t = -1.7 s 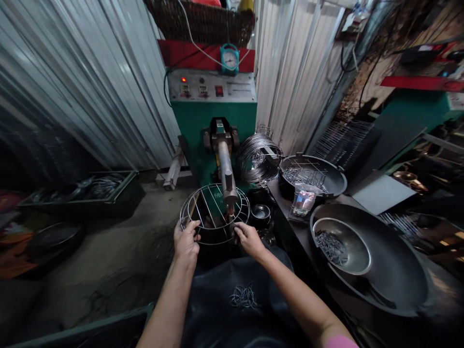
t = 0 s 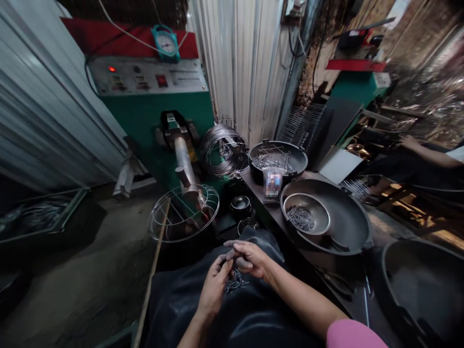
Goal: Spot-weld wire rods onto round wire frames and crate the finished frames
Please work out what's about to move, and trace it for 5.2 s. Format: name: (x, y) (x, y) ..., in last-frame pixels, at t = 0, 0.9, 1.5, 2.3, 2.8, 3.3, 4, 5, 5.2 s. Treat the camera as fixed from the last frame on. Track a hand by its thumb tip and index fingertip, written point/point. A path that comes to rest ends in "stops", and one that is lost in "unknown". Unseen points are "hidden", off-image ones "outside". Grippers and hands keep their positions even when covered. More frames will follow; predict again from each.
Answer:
left hand: (232, 258)/(234, 256) (180, 242)/(174, 241) (161, 216)/(153, 218) (164, 221)/(156, 225) (165, 222)/(157, 224) (168, 216)/(160, 219) (170, 213)/(163, 219) (199, 288)/(197, 277) (216, 287)/(217, 280)
right hand: (234, 246)/(226, 246) (248, 239)/(245, 237) (247, 232)/(246, 234) (203, 218)/(201, 217) (202, 226)/(199, 227) (203, 219)/(201, 220) (203, 214)/(202, 215) (236, 276)/(233, 265) (244, 280)/(245, 275)

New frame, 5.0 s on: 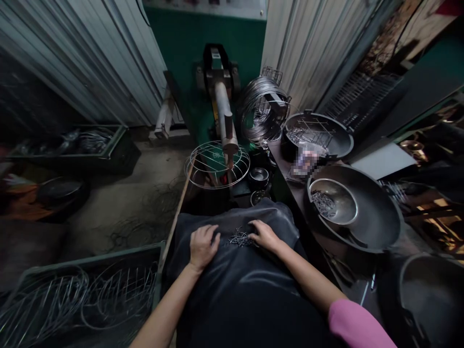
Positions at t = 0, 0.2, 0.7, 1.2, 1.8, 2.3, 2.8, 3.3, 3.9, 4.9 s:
bunch of short wire rods: (239, 239) (245, 239) (243, 241) (246, 240) (250, 247) (249, 243) (244, 242) stops
left hand: (219, 235)/(218, 226) (232, 239)/(233, 234) (237, 241)/(240, 240) (237, 246)/(238, 242) (252, 245)/(248, 241) (249, 242)/(248, 238) (241, 241)/(238, 238) (246, 230)/(241, 228) (243, 227)/(247, 218) (198, 165)/(193, 166)
right hand: (251, 236)/(249, 227) (257, 241)/(258, 238) (250, 246)/(251, 241) (255, 248)/(255, 248) (252, 257)/(248, 257) (254, 245)/(251, 243) (255, 245)/(250, 244) (246, 236)/(245, 239) (247, 240)/(243, 241) (278, 223)/(271, 221)

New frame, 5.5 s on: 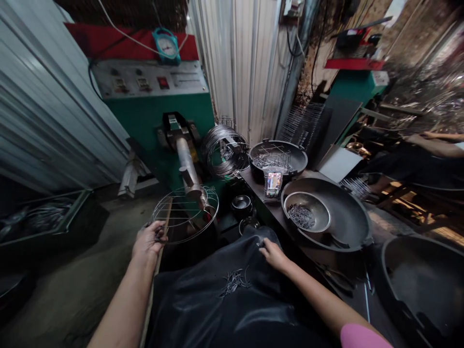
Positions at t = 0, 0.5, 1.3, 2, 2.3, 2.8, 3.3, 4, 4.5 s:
right hand: (261, 249)/(260, 249) (236, 221)/(234, 222) (208, 220)/(207, 222) (208, 219)/(206, 220) (208, 217)/(206, 218) (208, 212)/(207, 214) (208, 210)/(207, 212) (255, 245)/(252, 240) (257, 242)/(256, 241)

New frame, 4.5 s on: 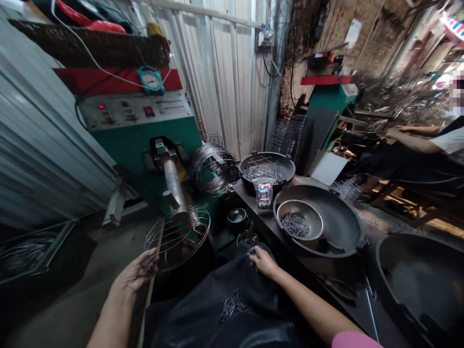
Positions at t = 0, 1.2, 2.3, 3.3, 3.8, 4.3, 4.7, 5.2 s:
round wire rack frame: (178, 238) (167, 235) (173, 232) (176, 230) (179, 231) (178, 232) (174, 233) (177, 231)
left hand: (156, 252)/(154, 251) (154, 249)/(139, 258) (161, 243)/(145, 250) (164, 239)/(154, 248) (165, 241)/(156, 250) (165, 242)/(158, 253) (164, 243)/(151, 256) (167, 240)/(155, 248)
right hand: (251, 257)/(250, 256) (191, 244)/(188, 245) (196, 238)/(193, 239) (197, 232)/(194, 232) (244, 253)/(240, 252) (246, 259)/(242, 256) (246, 255)/(246, 253) (197, 240)/(194, 242)

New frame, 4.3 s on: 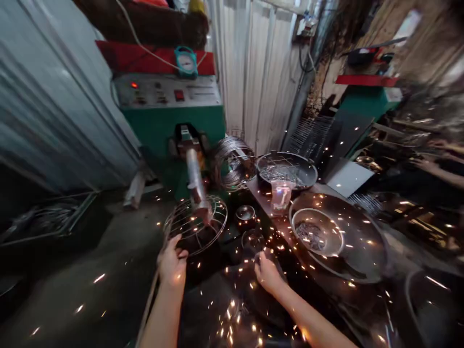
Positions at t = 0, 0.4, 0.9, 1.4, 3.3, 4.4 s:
left hand: (183, 234)/(175, 244) (181, 235)/(168, 246) (185, 233)/(172, 238) (184, 232)/(170, 238) (171, 234)/(163, 238) (174, 231)/(165, 234)
right hand: (258, 265)/(254, 260) (259, 260)/(258, 258) (214, 238)/(211, 239) (213, 234)/(211, 236) (258, 261)/(254, 263) (215, 237)/(211, 239)

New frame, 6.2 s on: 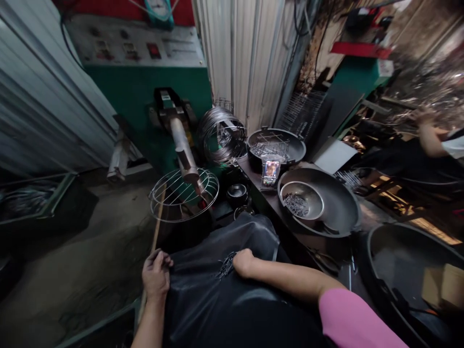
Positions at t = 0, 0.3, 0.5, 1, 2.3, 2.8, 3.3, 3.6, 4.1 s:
left hand: (165, 251)/(161, 251) (197, 253)/(193, 247) (228, 271)/(230, 256) (227, 270)/(234, 255) (220, 271)/(220, 272) (232, 263)/(232, 272) (232, 263)/(233, 265) (233, 268)/(233, 272) (223, 258)/(226, 251)

